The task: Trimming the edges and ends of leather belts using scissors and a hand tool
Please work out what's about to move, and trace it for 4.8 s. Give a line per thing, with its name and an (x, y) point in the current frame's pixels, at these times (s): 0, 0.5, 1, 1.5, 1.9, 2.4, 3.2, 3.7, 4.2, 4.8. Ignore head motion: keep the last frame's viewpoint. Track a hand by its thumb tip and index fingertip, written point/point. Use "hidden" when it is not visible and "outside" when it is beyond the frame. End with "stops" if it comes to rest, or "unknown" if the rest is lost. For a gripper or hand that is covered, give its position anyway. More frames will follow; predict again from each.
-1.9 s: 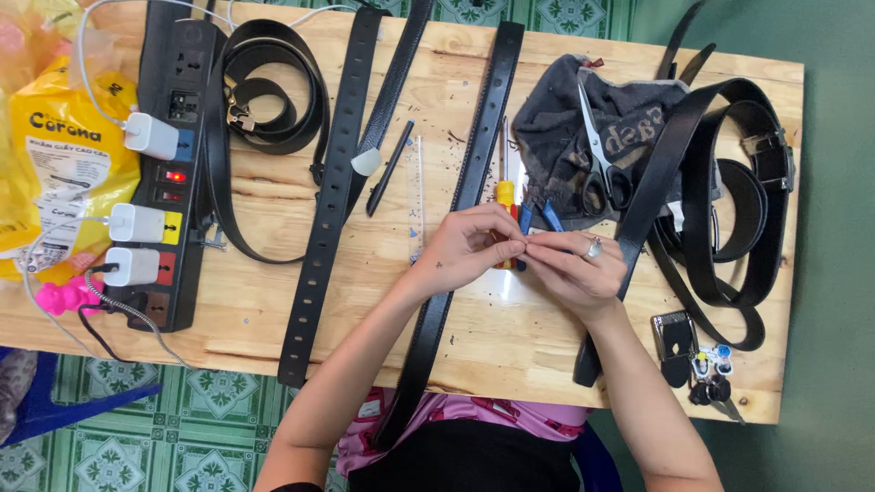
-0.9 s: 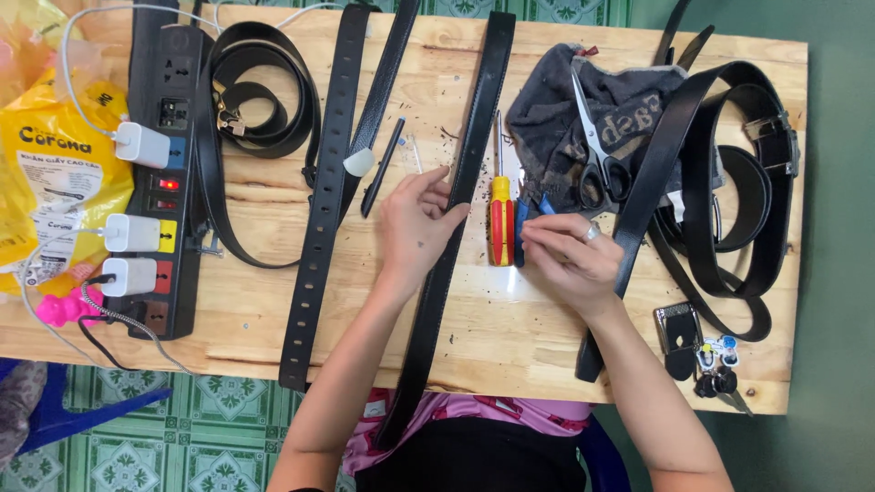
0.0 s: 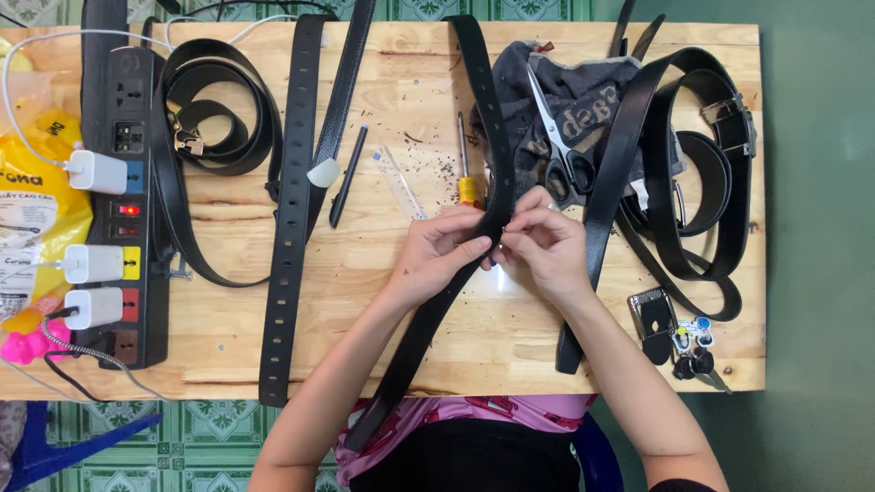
right hand: (504, 231)/(506, 229) (501, 227)/(503, 223) (499, 228)/(501, 223) (498, 227)/(498, 224) (501, 226)/(500, 222) (501, 226)/(501, 221) (498, 227)/(522, 167) (498, 224)/(495, 215) (498, 226)/(495, 216) (497, 221)/(510, 183)

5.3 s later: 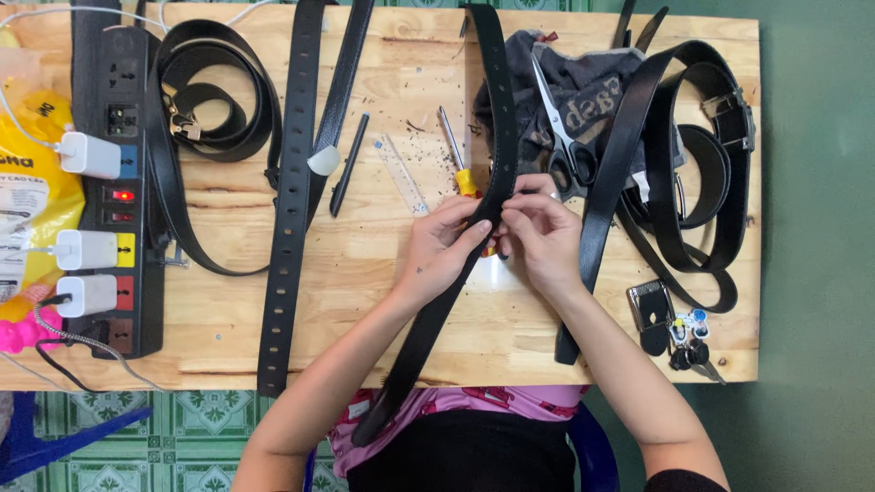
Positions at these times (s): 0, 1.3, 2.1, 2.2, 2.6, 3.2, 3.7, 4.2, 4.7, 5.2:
right hand: (506, 209)/(504, 203) (515, 210)/(514, 200) (525, 212)/(520, 198) (523, 215)/(517, 201) (511, 212)/(508, 204) (506, 214)/(500, 205) stops

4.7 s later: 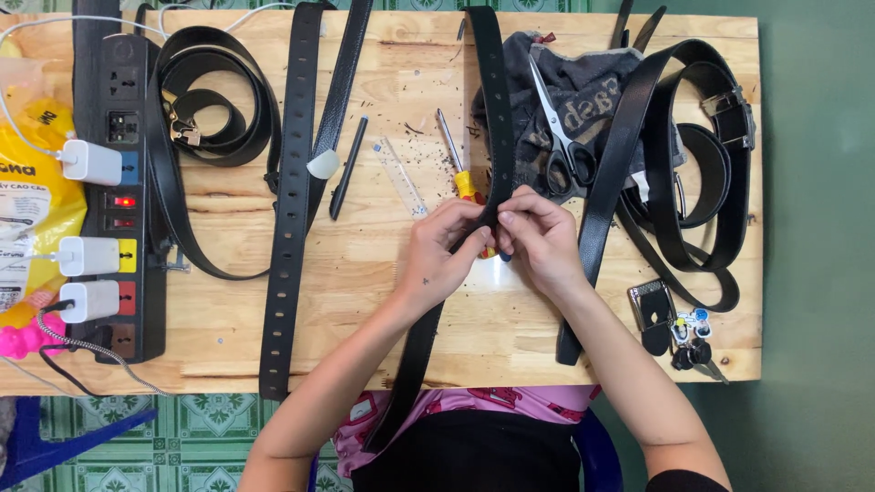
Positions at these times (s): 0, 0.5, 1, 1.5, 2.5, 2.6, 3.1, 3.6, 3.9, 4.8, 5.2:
black leather belt strap without buckle: (484, 221) (486, 220) (489, 216) (463, 219) (431, 220) (431, 218) (430, 218) (431, 217) (431, 218) (429, 222) (426, 228)
black-handled scissors: hidden hidden hidden hidden (563, 132) (565, 132) (562, 143) (621, 120) (597, 117) (584, 120) (514, 157)
left hand: (482, 227)/(492, 213) (489, 220)/(496, 216) (485, 220)/(494, 214) (465, 205)/(474, 196) (415, 179)/(435, 175) (413, 175)/(433, 172) (413, 175)/(435, 171) (415, 174)/(435, 171) (417, 174)/(437, 170) (412, 169)/(434, 162) (453, 191)/(432, 165)
right hand: (502, 215)/(498, 208) (502, 218)/(501, 214) (504, 216)/(501, 213) (541, 188)/(544, 187) (562, 182)/(562, 178) (553, 179)/(567, 164) (565, 174)/(578, 171) (643, 163)/(627, 165) (616, 161)/(609, 145) (608, 165)/(594, 135) (554, 188)/(535, 163)

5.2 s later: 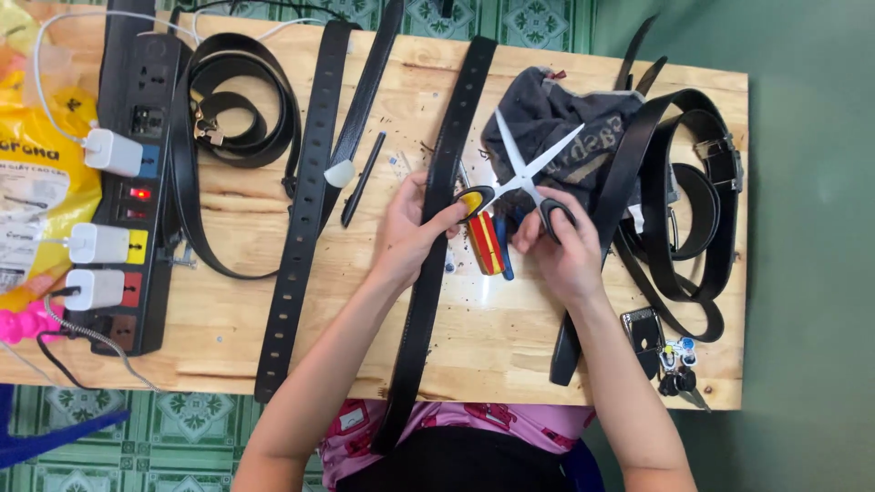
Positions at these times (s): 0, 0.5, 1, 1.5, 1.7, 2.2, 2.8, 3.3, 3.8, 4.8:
black leather belt strap without buckle: (435, 239) (432, 233) (428, 237) (430, 239) (429, 239) (431, 239) (416, 251) (415, 260) (417, 260) (422, 258)
black-handled scissors: (524, 179) (528, 195) (502, 233) (506, 233) (504, 236) (502, 238) (484, 226) (494, 223) (499, 223) (504, 215)
left hand: (464, 206)/(445, 180) (473, 218)/(451, 190) (430, 186)/(449, 183) (436, 186)/(454, 184) (432, 187)/(451, 187) (440, 191)/(455, 177) (433, 196)/(445, 178) (438, 207)/(452, 185) (441, 207)/(454, 188) (447, 208)/(459, 187)
right hand: (558, 210)/(542, 186) (536, 206)/(538, 181) (512, 235)/(504, 221) (514, 237)/(506, 223) (511, 241)/(503, 227) (513, 248)/(504, 234) (489, 236)/(497, 222) (509, 230)/(510, 220) (507, 233)/(509, 220) (511, 220)/(515, 220)

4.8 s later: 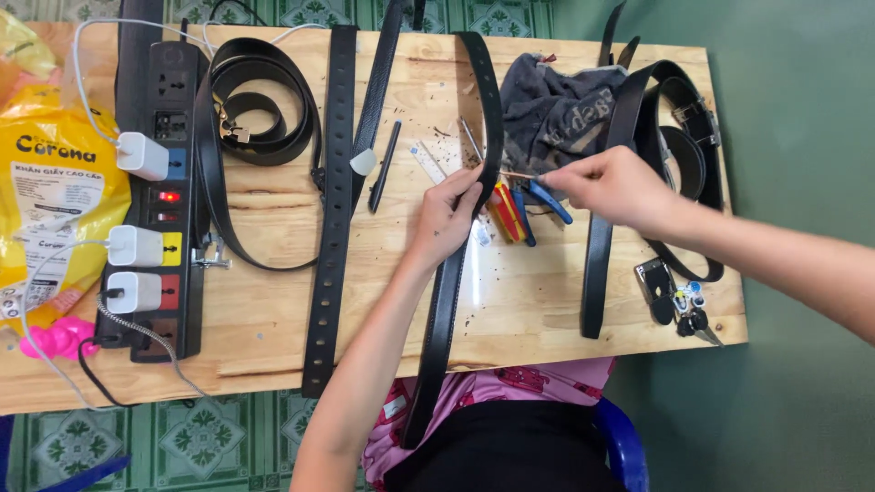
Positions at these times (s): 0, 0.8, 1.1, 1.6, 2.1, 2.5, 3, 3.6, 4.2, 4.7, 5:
black leather belt strap without buckle: (461, 232) (464, 230) (466, 231) (468, 230) (467, 226) (465, 229) (460, 228) (462, 225) (467, 228) (469, 216) (469, 220)
right hand: (548, 181)/(548, 183) (548, 190)/(556, 185) (542, 176)/(540, 173) (549, 182)/(554, 177) (549, 165)/(543, 185) (558, 177)/(557, 175) (543, 182)/(539, 180) (538, 178)/(537, 179) (585, 171)/(527, 172) (548, 172)/(532, 181) (588, 161)/(535, 166)

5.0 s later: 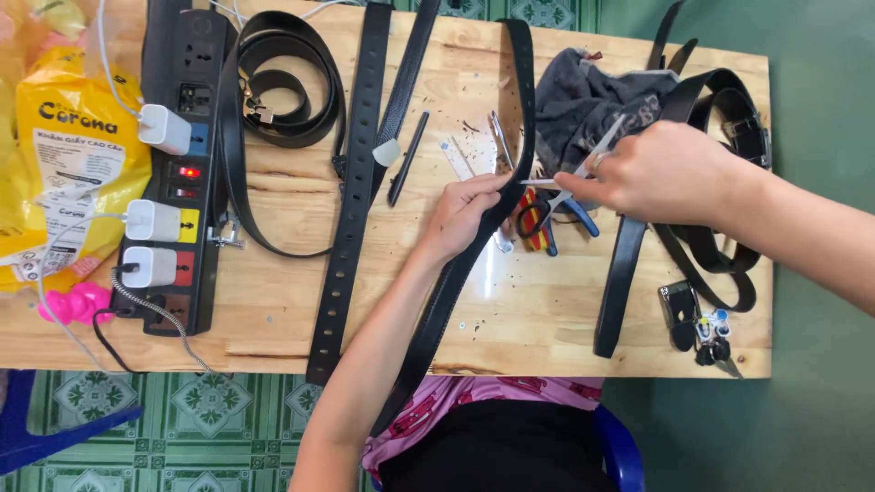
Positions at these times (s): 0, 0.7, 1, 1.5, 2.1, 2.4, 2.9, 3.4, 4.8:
black leather belt strap without buckle: (489, 223) (468, 217) (467, 224) (500, 243) (483, 242) (491, 239) (483, 236) stops
black-handled scissors: (570, 184) (543, 176) (545, 171) (564, 206) (570, 206) (570, 209) (578, 204) (562, 189) hidden
left hand: (496, 195)/(515, 171) (485, 175)/(493, 153) (483, 171)/(497, 162) (518, 194)/(525, 195) (505, 181)/(510, 181) (509, 182)/(513, 180) (509, 180)/(510, 178) (494, 168)/(497, 171) (500, 178)/(507, 175)
right hand: (625, 173)/(566, 173) (557, 197)/(553, 171) (629, 173)/(595, 173) (606, 234)/(602, 234) (610, 255)/(605, 218) (610, 231)/(607, 218) (619, 194)/(609, 210) (590, 195)/(592, 178) unknown

